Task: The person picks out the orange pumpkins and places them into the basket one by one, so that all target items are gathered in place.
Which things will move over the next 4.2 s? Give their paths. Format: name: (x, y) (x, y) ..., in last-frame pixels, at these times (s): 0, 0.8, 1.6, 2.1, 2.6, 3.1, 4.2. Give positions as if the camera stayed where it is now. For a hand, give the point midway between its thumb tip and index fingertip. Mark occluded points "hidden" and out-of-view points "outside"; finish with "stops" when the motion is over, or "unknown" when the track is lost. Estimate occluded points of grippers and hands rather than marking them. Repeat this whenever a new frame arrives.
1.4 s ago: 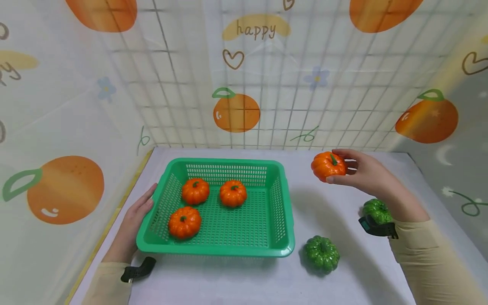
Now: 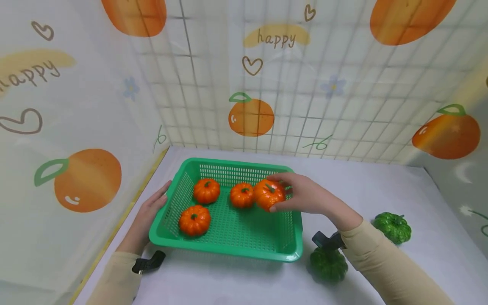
small orange pumpkin: (269, 194) (256, 214) (249, 225) stops
right hand: (266, 194) (254, 214) (247, 226) (247, 228) (248, 228) (248, 227) (258, 211)

